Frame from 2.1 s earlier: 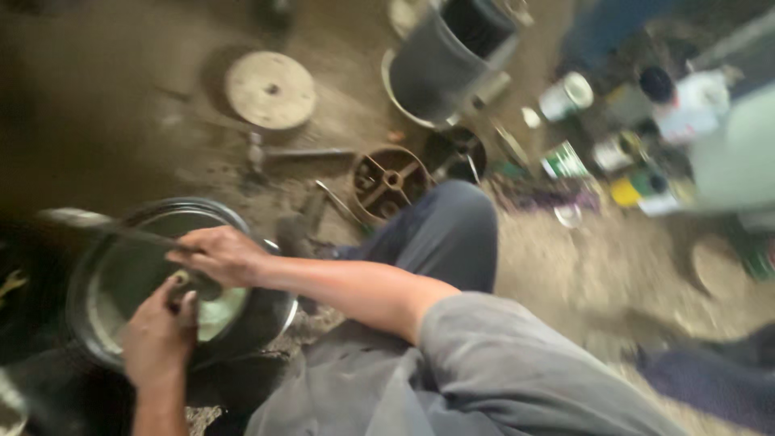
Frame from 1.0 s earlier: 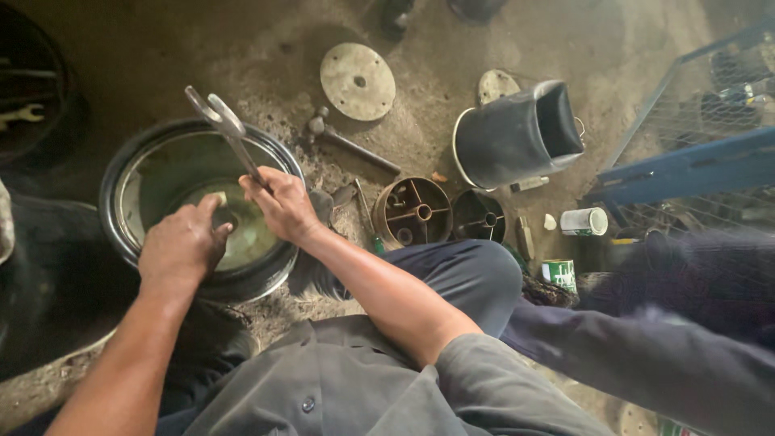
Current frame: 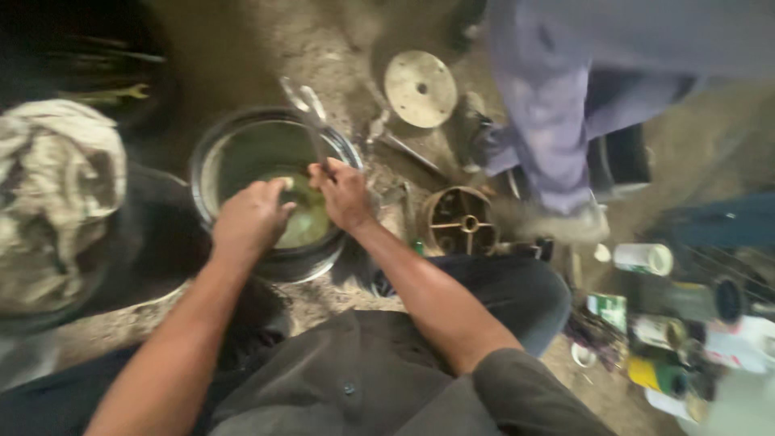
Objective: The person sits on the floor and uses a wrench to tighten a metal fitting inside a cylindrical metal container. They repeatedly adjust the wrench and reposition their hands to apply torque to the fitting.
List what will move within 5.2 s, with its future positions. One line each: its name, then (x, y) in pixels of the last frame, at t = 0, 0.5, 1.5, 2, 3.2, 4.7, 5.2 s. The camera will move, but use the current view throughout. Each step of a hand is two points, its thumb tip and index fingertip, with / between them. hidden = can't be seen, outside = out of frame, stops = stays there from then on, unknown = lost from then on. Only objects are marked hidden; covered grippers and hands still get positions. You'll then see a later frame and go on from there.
steel open-ended wrench: (315, 131) (312, 141) (325, 159) (362, 132) (326, 152) (310, 148) (328, 157)
square-headed metal fitting: (287, 184) (287, 185) (290, 204) (305, 190) (291, 196) (271, 189) (294, 198)
left hand: (292, 207)/(284, 183) (289, 208)/(281, 188) (292, 223)/(286, 203) (305, 227)/(302, 206) (296, 219)/(291, 197) (284, 212)/(273, 181) (292, 205)/(263, 152)
right hand: (314, 166)/(314, 174) (311, 171)/(316, 185) (319, 193)/(320, 183) (337, 161)/(336, 173) (322, 181)/(323, 193) (315, 179)/(315, 191) (325, 184)/(330, 198)

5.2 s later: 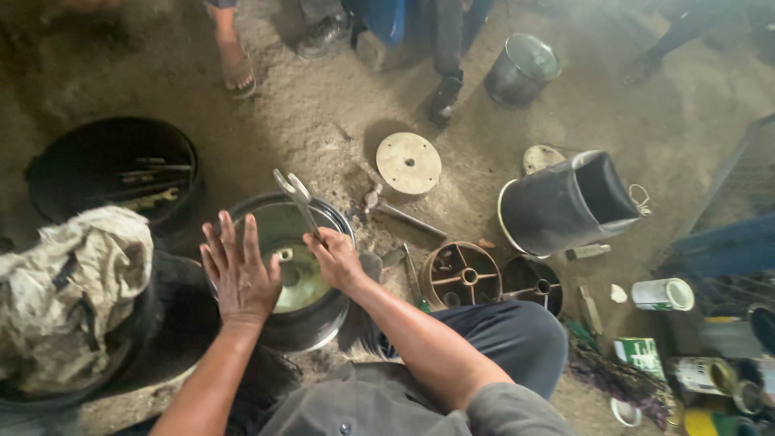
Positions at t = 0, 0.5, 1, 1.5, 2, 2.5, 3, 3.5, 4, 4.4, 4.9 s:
steel open-ended wrench: (306, 214) (302, 214) (305, 214) (295, 179) (301, 204) (305, 211) (302, 216) (300, 209) (306, 214) (327, 212) (331, 248)
left hand: (277, 259)/(247, 215) (276, 258)/(245, 214) (277, 258)/(248, 216) (290, 215)/(297, 205) (297, 227)/(300, 218) (256, 247)/(249, 231) (273, 276)/(267, 256) (293, 277)/(285, 251) (287, 272)/(277, 256) (280, 267)/(272, 249) (274, 263)/(267, 255)
right hand: (305, 237)/(313, 250) (304, 237)/(311, 249) (305, 235)/(312, 247) (307, 234)/(310, 244) (312, 239)/(312, 243) (307, 236)/(312, 250) (304, 239)/(309, 253) (304, 237)/(310, 250) (303, 236)/(307, 248) (347, 231)/(336, 231) (350, 252)/(338, 244)

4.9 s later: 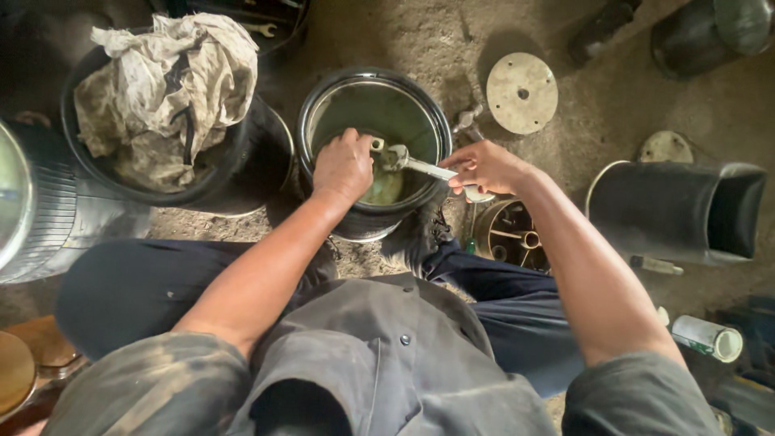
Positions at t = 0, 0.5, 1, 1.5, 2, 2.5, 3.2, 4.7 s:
square-headed metal fitting: (377, 144) (376, 148) (386, 158) (379, 147) (377, 156) (378, 154) (384, 153) (378, 143)
left hand: (371, 160)/(367, 148) (370, 162)/(366, 148) (390, 175)/(392, 142) (379, 179)/(390, 146) (380, 183)/(388, 149) (378, 181)/(386, 147) (379, 176)/(384, 152) outside
right hand: (451, 184)/(439, 170) (453, 185)/(440, 170) (457, 199)/(447, 182) (444, 197)/(434, 178) (448, 193)/(435, 181) (447, 192)/(440, 196) (445, 190)/(439, 191) (442, 183)/(434, 184)

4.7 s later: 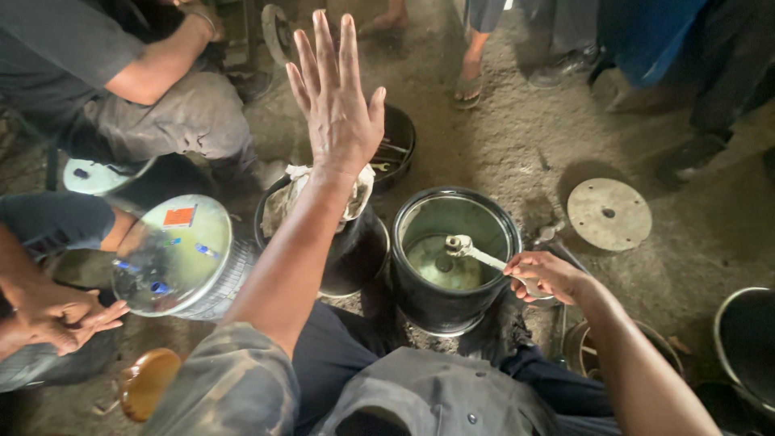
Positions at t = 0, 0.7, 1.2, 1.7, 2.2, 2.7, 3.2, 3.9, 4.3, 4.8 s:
left hand: (381, 92)/(341, 17) (389, 85)/(344, 13) (408, 44)/outside (425, 209)/(393, 185) (412, 231)/(399, 209) (408, 233)/(397, 210) (407, 234)/(396, 214) (396, 234)/(381, 222) stops
right hand: (514, 272)/(508, 274) (517, 268)/(511, 271) (519, 266)/(514, 271) (523, 266)/(517, 273) (523, 278)/(518, 287) (520, 273)/(512, 280) (518, 274)/(510, 280) (515, 282)/(505, 283) (512, 281)/(505, 286) (507, 281)/(512, 266)

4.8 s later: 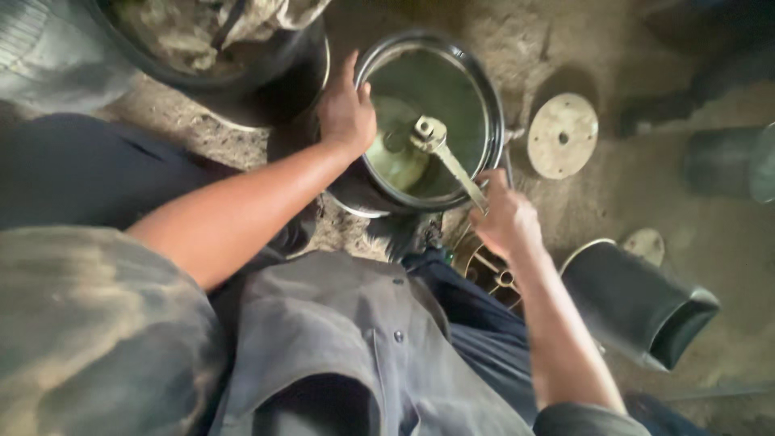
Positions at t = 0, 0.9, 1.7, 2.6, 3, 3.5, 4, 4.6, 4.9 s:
steel open-ended wrench: (463, 178) (465, 177) (447, 167) (444, 193) (397, 181) (467, 208) (480, 183) (480, 191) (479, 191)
square-headed metal fitting: (425, 126) (429, 127) (428, 113) (442, 137) (438, 137) stops
left hand: (368, 89)/(354, 55) (414, 223)/(420, 188) (425, 206)/(415, 179) (392, 96)/(382, 61) (382, 90)/(374, 62) (373, 97)/(360, 66) (373, 104)/(362, 72) (379, 108)/(364, 72) (384, 105)/(369, 69)
right hand: (471, 213)/(485, 201) (471, 199)/(487, 210) (447, 192)/(462, 204) (438, 222)/(447, 243) (382, 176)/(370, 191) (480, 240)/(473, 235) (490, 211)/(493, 210) (491, 234)/(494, 231) (492, 233)/(495, 230)

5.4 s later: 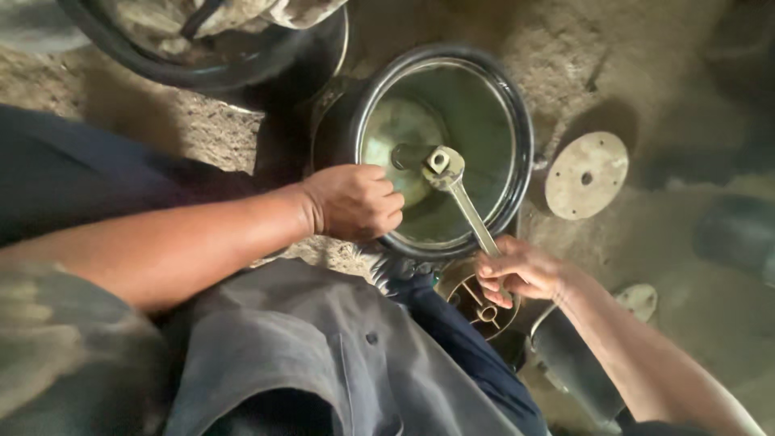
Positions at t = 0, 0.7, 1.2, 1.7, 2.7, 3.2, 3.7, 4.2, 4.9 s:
steel open-ended wrench: (473, 220) (412, 211) (391, 199) (392, 197) (447, 256) (457, 219) (460, 206) (462, 207) (472, 221)
square-headed metal fitting: (440, 160) (425, 143) (425, 149) (440, 145) (416, 170) (416, 170) (416, 170) (413, 179) (423, 190)
left hand: (385, 218)/(371, 213) (383, 205)/(366, 204) (336, 177)/(365, 168) (365, 147)/(368, 153) (325, 169)/(342, 165) (326, 191)/(340, 175) (324, 188)/(339, 175) (330, 198)/(339, 181) (389, 292)/(393, 260)
right hand: (477, 263)/(490, 271) (406, 239)/(403, 256) (368, 207)/(344, 220) (363, 206)/(351, 229) (451, 296)/(466, 271) (474, 250)/(478, 227) (481, 234)/(480, 212) (474, 235)/(480, 211) (468, 235)/(500, 236)

